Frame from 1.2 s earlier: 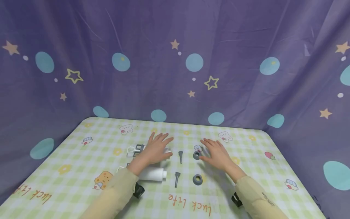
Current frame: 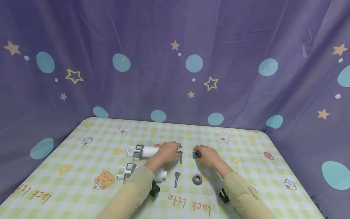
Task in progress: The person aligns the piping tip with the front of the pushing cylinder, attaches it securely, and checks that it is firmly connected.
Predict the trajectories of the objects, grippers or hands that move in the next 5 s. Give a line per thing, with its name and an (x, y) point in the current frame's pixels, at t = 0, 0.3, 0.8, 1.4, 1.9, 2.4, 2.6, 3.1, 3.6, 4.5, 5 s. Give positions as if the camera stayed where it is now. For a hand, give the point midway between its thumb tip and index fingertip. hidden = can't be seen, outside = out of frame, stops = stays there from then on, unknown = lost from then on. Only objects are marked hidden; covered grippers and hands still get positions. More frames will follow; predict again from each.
gray piping tip: (180, 158) (181, 157) (181, 157) (181, 157) (180, 158) (180, 157) (180, 155) (179, 151) (180, 148) (185, 146) (188, 147)
gray coupler ring: (196, 155) (196, 155) (196, 155) (197, 155) (197, 155) (197, 156) (197, 156) (196, 154) (195, 151) (191, 148) (190, 147)
left hand: (177, 151) (179, 152) (179, 153) (179, 155) (178, 153) (178, 150) (177, 149) (175, 146) (174, 143) (177, 142) (180, 144)
right hand: (190, 155) (190, 156) (191, 156) (191, 157) (191, 157) (192, 157) (192, 156) (191, 154) (190, 150) (187, 148) (185, 148)

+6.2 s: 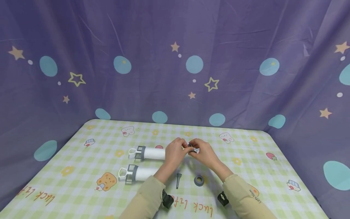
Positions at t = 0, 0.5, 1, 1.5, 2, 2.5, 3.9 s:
white piping cylinder with plunger: (152, 153) (152, 153) (152, 153) (152, 153) (153, 154) (153, 153) (156, 146)
left hand: (186, 149) (185, 150) (176, 148) (165, 149) (162, 153) (162, 154) (166, 147)

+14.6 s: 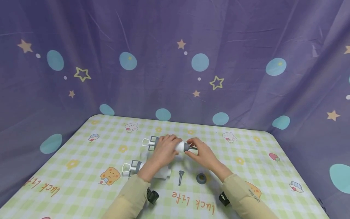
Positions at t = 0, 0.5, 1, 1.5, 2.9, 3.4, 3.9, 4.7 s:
left hand: (176, 146) (177, 147) (177, 146) (178, 145) (179, 148) (178, 149) (178, 149) (179, 154)
right hand: (182, 147) (182, 149) (182, 148) (182, 147) (183, 150) (183, 151) (184, 150) (192, 153)

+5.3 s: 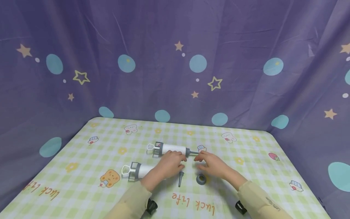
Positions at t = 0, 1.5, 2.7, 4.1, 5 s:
gray piping tip: (180, 179) (182, 179) (186, 180) (186, 161) (190, 158)
gray coupler ring: (201, 179) (200, 179) (198, 177) (198, 165) (194, 161)
left hand: (182, 164) (177, 174) (179, 174) (178, 161) (182, 159)
right hand: (192, 164) (195, 180) (193, 178) (192, 164) (190, 161)

